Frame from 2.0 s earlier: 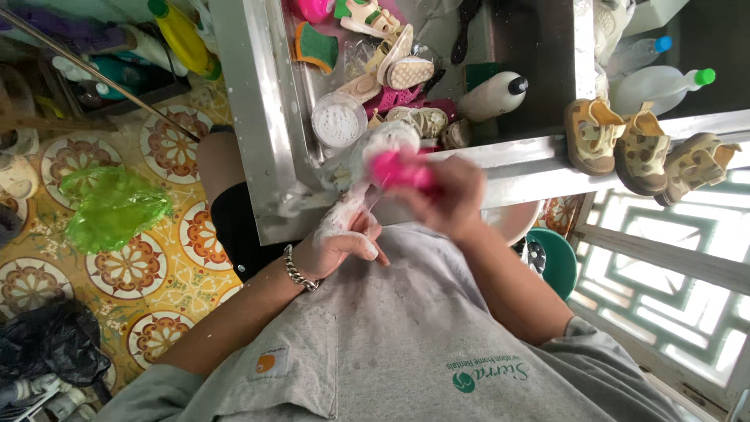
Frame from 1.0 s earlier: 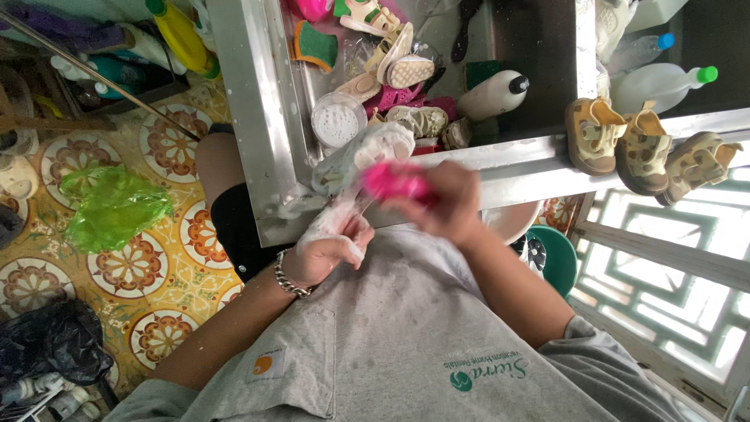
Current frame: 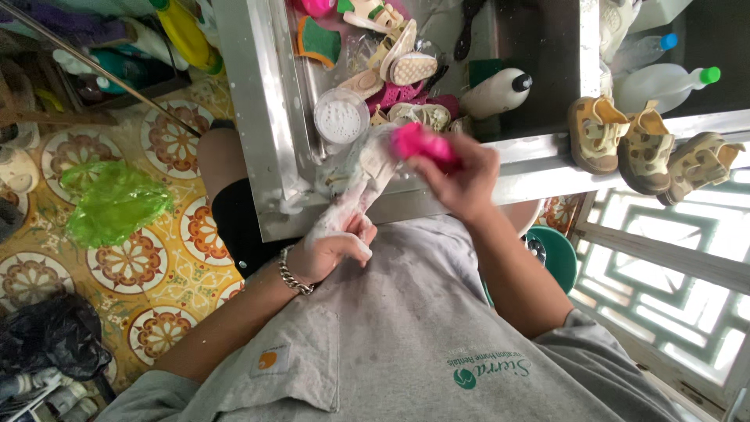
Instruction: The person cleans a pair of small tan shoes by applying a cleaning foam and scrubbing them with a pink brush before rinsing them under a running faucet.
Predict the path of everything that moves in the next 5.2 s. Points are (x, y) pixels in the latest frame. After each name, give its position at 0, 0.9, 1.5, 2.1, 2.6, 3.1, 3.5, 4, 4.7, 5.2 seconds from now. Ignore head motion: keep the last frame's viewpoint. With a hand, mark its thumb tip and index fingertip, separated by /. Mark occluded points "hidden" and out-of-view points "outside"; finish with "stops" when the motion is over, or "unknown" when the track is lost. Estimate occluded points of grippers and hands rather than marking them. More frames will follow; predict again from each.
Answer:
small tan spotted shoe: (366, 161) (389, 160) (364, 167) (377, 162) (352, 186) (348, 191) (361, 156) (358, 161) (348, 153) (354, 150)
pink scrub brush: (424, 145) (423, 127) (426, 148) (375, 195) (410, 151) (373, 167) (413, 113) (361, 112) (383, 142) (385, 157)
left hand: (376, 262)/(387, 208) (377, 212)/(376, 189) (381, 196)/(361, 188) (396, 210)/(380, 169) (327, 165)/(339, 185) (330, 167)/(336, 185) (331, 146)/(346, 171) (364, 160)/(345, 122) (353, 149)/(334, 126) (355, 152)/(350, 121)
right hand: (390, 167)/(412, 165) (414, 146)/(415, 169) (419, 153)/(445, 117) (378, 199)/(401, 194) (394, 160)/(421, 160) (373, 179)/(385, 167) (406, 129)/(415, 138) (364, 155)/(373, 130) (376, 145)/(382, 135) (370, 160)/(389, 162)

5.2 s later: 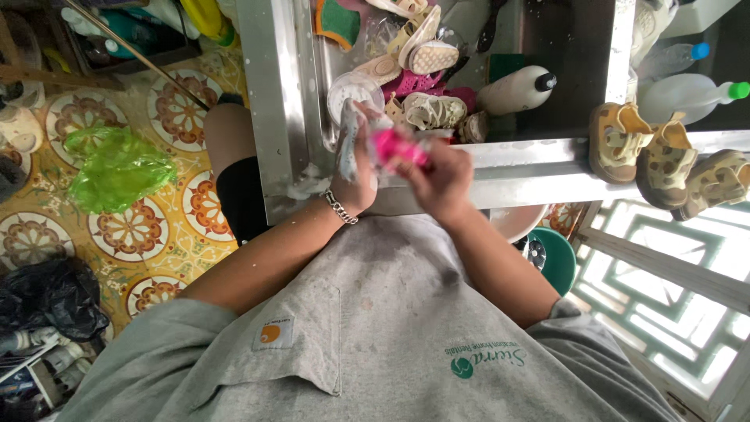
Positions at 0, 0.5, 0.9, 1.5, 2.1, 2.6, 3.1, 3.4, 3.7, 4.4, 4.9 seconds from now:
small tan spotted shoe: (368, 138) (373, 133) (377, 129) (374, 139) (377, 135) (376, 135) (377, 145) (386, 150) (407, 147) (398, 131) (393, 126)
pink scrub brush: (400, 149) (398, 150) (395, 157) (396, 160) (409, 152) (402, 152) (402, 129) (419, 123) (437, 116) (407, 158) (413, 148)
left hand: (368, 141)/(366, 108) (373, 142)/(376, 108) (375, 142)/(369, 107) (372, 135)/(363, 108) (378, 138)/(366, 102) (381, 129)/(367, 98) (373, 135)/(368, 101) (401, 141)/(383, 106) (404, 133)/(416, 112) (401, 137)/(396, 102) (422, 150)/(402, 115)
right hand: (384, 151)/(403, 154) (384, 156)/(395, 154) (378, 165)/(393, 155) (391, 164)/(420, 158) (406, 161)/(415, 142) (398, 159)/(406, 143) (396, 134)/(406, 139) (410, 132)/(413, 134) (428, 130)/(440, 125) (414, 158)/(412, 152) (411, 157)/(414, 157)

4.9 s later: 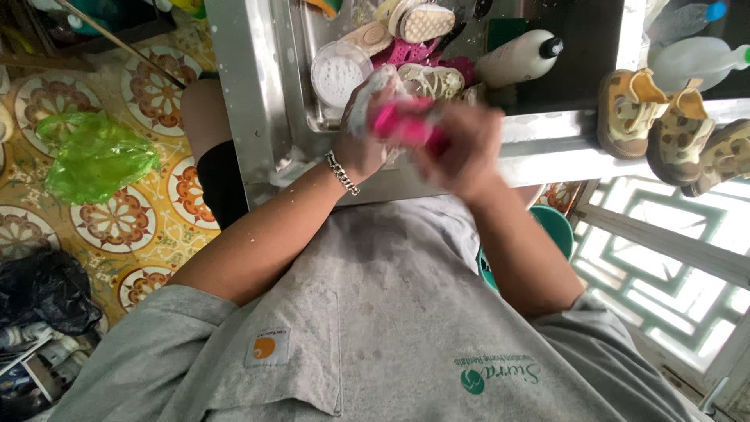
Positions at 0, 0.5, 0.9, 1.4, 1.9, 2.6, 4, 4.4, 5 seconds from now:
small tan spotted shoe: (384, 100) (379, 118) (361, 103) (362, 114) (323, 145) (327, 173) (322, 169) (336, 170) (355, 76)
pink scrub brush: (407, 124) (422, 104) (367, 134) (405, 108) (422, 120) (367, 138) (361, 163) (389, 120) (431, 56)
left hand: (416, 127)/(394, 87) (395, 114)/(374, 69) (346, 92)/(344, 63) (341, 88)/(346, 71) (316, 139)/(305, 114) (342, 194)/(313, 149) (339, 191)/(320, 148) (342, 192)/(326, 146) (347, 97)/(337, 66)
right hand: (404, 135)/(407, 135) (401, 119)/(406, 117) (360, 147)/(384, 150) (382, 122)/(401, 121) (404, 127)/(424, 127) (344, 157)/(357, 142) (348, 179)/(341, 171) (389, 132)/(399, 112) unknown

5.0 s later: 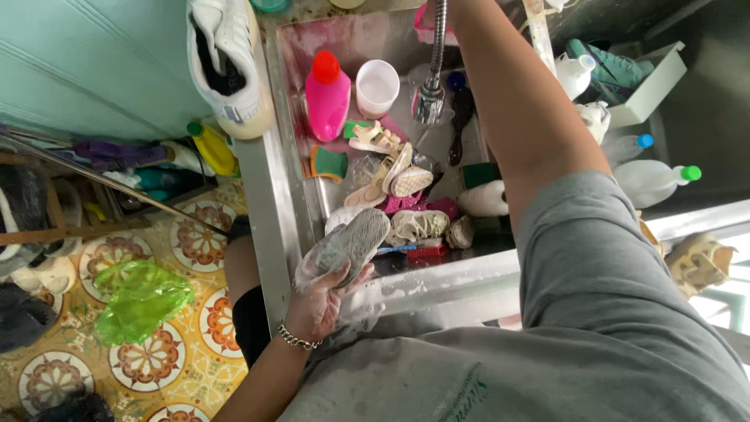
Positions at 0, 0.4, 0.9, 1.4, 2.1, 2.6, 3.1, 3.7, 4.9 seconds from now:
small tan spotted shoe: (354, 244) (370, 208) (411, 153) (432, 142) (402, 161) (371, 219) (329, 287) (356, 288) (383, 293)
pink scrub brush: (412, 219) (427, 191) (444, 157) (456, 147) (443, 178) (422, 183) (410, 208) (390, 250) (409, 274)
left hand: (348, 264)/(340, 235) (374, 226)/(352, 202) (409, 163)/(394, 144) (417, 142)/(415, 130) (407, 159)/(390, 125) (382, 231)/(358, 207) (331, 300)/(308, 277) (363, 303)/(335, 279) (398, 307)/(385, 272)

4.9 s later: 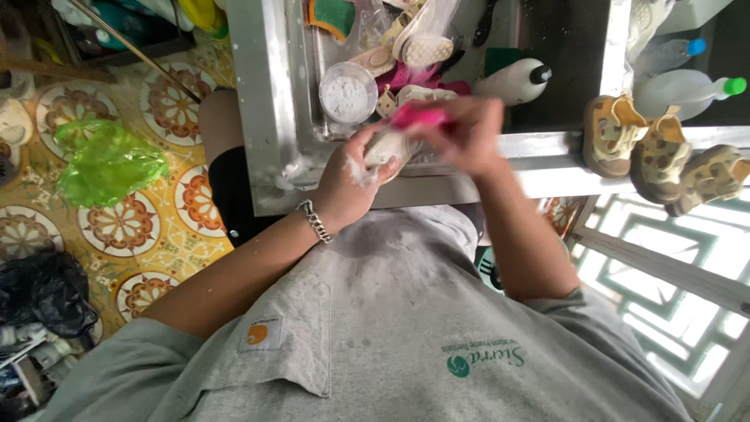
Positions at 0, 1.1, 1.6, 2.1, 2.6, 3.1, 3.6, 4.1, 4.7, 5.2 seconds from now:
small tan spotted shoe: (386, 148) (382, 171) (381, 169) (376, 155) (382, 138) (377, 139) (375, 160) (373, 170) (341, 156) (312, 135)
pink scrub brush: (422, 117) (416, 146) (397, 158) (418, 124) (387, 166) (401, 149) (423, 125) (398, 146) (373, 138) (380, 88)
left hand: (400, 164)/(391, 124) (389, 177)/(390, 149) (388, 177)/(384, 151) (386, 158)/(384, 138) (366, 144)/(364, 130) (364, 143)/(366, 134) (384, 164)/(383, 132) (387, 175)/(384, 134) (368, 160)/(357, 123) (319, 162)/(311, 122)
right hand: (395, 133)/(403, 122) (406, 150)/(412, 127) (386, 168)/(386, 152) (388, 146)/(392, 126) (364, 183)/(366, 168) (378, 168)/(381, 151) (397, 150)/(401, 134) (392, 140)/(398, 123) (357, 157)/(359, 142) (348, 109)/(348, 109)

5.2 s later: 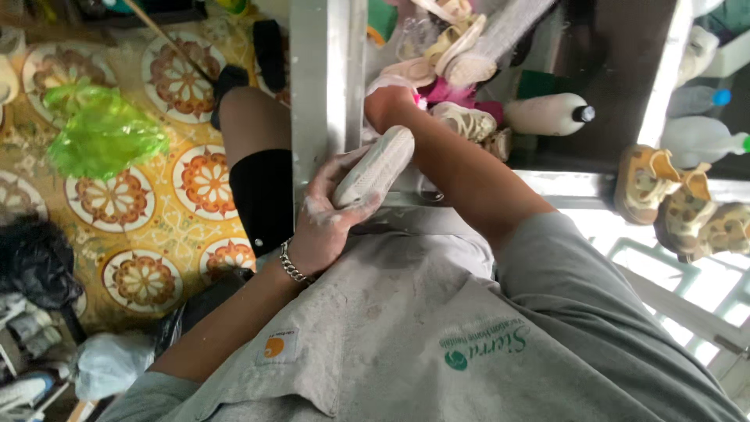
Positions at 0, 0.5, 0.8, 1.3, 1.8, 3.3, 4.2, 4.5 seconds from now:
small tan spotted shoe: (375, 168) (390, 147) (436, 162) (463, 159) (471, 164) (456, 197) (390, 203) (405, 195)
pink scrub brush: (416, 101) (445, 87) (533, 127) (493, 180) (505, 184) (514, 177) (440, 187) (441, 196)
left hand: (380, 197)/(374, 153) (397, 196)/(379, 169) (442, 190)/(421, 161) (477, 185)/(470, 164) (481, 182)/(477, 156) (460, 196)/(435, 188) (417, 242)/(404, 189) (434, 226)/(432, 193)
right hand: (382, 118)/(380, 117) (450, 90)/(441, 70) (544, 133)/(540, 124) (477, 183)/(498, 191) (495, 190)/(511, 199) (503, 176)/(514, 185) (429, 183)/(455, 195) (432, 188)/(458, 197)

